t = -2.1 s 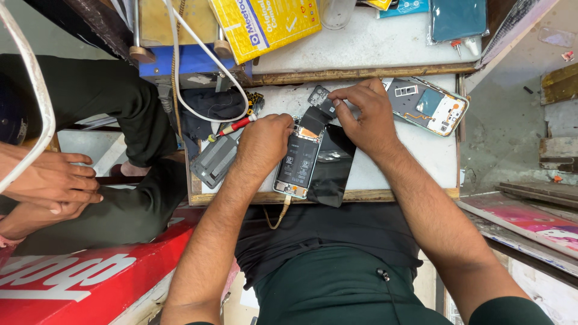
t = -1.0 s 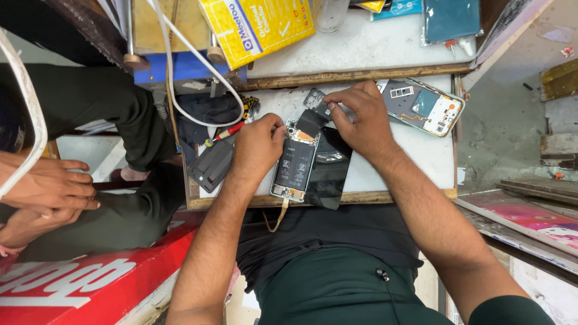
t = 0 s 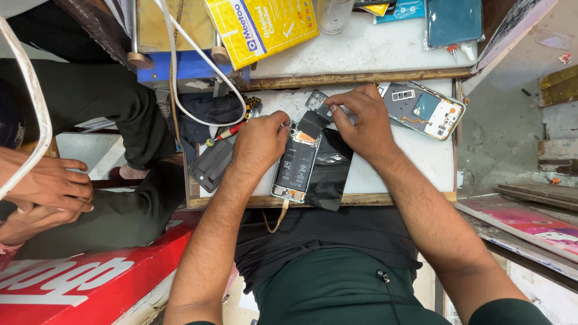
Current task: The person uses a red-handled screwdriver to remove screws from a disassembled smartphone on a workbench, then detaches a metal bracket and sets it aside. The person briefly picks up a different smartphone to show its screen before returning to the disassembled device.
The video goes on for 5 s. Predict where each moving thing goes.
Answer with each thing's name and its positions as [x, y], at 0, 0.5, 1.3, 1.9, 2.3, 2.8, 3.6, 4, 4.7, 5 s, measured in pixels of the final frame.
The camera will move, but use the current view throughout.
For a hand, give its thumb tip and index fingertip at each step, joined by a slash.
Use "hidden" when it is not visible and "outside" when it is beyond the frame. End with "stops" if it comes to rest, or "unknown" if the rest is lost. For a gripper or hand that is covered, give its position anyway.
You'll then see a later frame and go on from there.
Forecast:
red-handled screwdriver: [230, 132] [235, 132] [265, 122] [264, 98] [266, 105] [245, 132] stops
left hand: [288, 126]/[286, 121] [229, 141]/[223, 126] [276, 124]/[268, 114] [274, 97]/[271, 86] [272, 116]/[263, 104] [259, 156]/[250, 141] [294, 159]/[281, 143] [295, 156]/[282, 146] stops
right hand: [333, 109]/[329, 104] [329, 114]/[325, 107] [327, 118]/[321, 111] [316, 139]/[313, 130] [317, 134]/[314, 121] [324, 121]/[320, 106] [330, 128]/[320, 121] [317, 141]/[320, 125] [306, 144]/[318, 124] [304, 145]/[315, 119]

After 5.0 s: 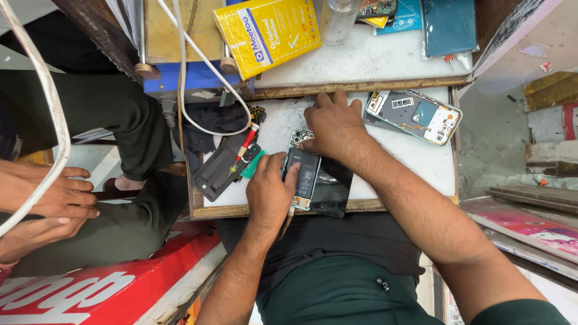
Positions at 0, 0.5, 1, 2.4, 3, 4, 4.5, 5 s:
left hand: [298, 166]/[284, 155] [297, 165]/[283, 156] [295, 165]/[281, 158] [287, 176]/[277, 162] [300, 212]/[286, 212] stops
right hand: [305, 152]/[314, 126] [315, 155]/[316, 131] [318, 155]/[314, 128] [315, 150]/[317, 130] [315, 150]/[316, 131] unknown

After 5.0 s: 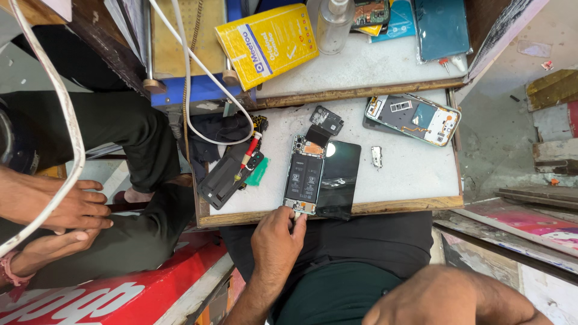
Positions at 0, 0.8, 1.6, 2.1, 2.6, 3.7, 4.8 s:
black motherboard cover bracket with flap: [323, 125] [323, 125] [323, 125] [323, 125] [323, 125] [322, 106] [323, 107]
white charging cable: [297, 216] [271, 197] hidden hidden hidden hidden [287, 178]
left hand: [305, 217]/[291, 219] [285, 204]/[277, 193] [312, 160]/[317, 152] [315, 160]/[315, 147] [304, 180]/[315, 158] [304, 179]/[281, 158] [306, 182]/[286, 163]
right hand: outside [341, 152]/[318, 139] [346, 153]/[319, 137] [348, 152]/[321, 137] [352, 154]/[324, 141] [322, 136]/[304, 124] [312, 154]/[310, 135]

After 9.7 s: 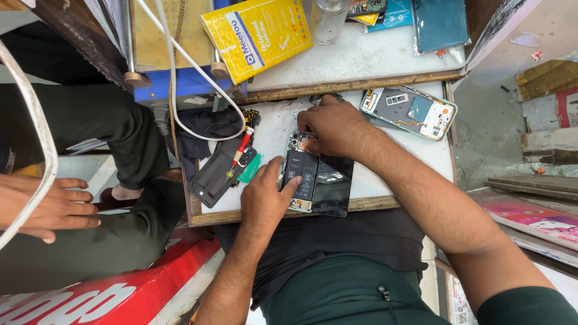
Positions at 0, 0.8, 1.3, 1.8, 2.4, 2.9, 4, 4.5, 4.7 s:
yellow Meetoo box: [256, 37] [256, 37] [256, 37] [256, 37] [256, 37] [256, 37] [408, 27] [414, 29] [414, 29]
white charging cable: hidden hidden hidden hidden [279, 173] [274, 174] [279, 175] [269, 175] [266, 175]
left hand: [300, 178]/[280, 157] [301, 179]/[281, 158] [303, 178]/[282, 157] [302, 176]/[281, 155] [301, 175]/[280, 154] [293, 170]/[277, 154] [291, 172]/[283, 161] [281, 174]/[273, 162] [276, 173]/[274, 164]
right hand: [309, 152]/[306, 131] [309, 153]/[308, 132] [311, 152]/[309, 131] [309, 149]/[307, 128] [309, 147]/[306, 126] [312, 132]/[310, 120] [416, 65]/[423, 42] [411, 85]/[411, 69] [354, 134]/[348, 125]

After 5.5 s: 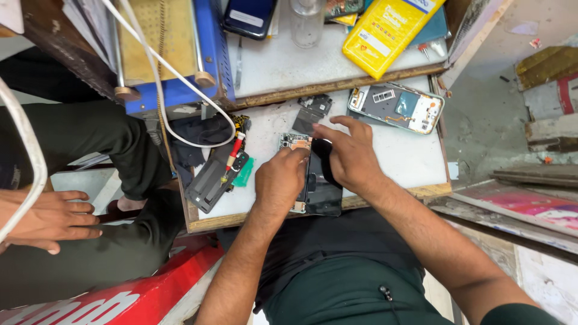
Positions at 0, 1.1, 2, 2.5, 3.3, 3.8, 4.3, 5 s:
white charging cable: hidden hidden [290, 223] [295, 218] stops
left hand: [305, 160]/[308, 152] [305, 172]/[308, 156] [295, 225]/[286, 219] [303, 220]/[290, 218] [299, 215]/[289, 216] stops
right hand: [340, 150]/[316, 123] [367, 138]/[355, 125] [355, 135]/[339, 130] [320, 145]/[304, 132] [317, 143]/[302, 132] [341, 148]/[317, 131] [350, 148]/[327, 124] [352, 149]/[329, 123]

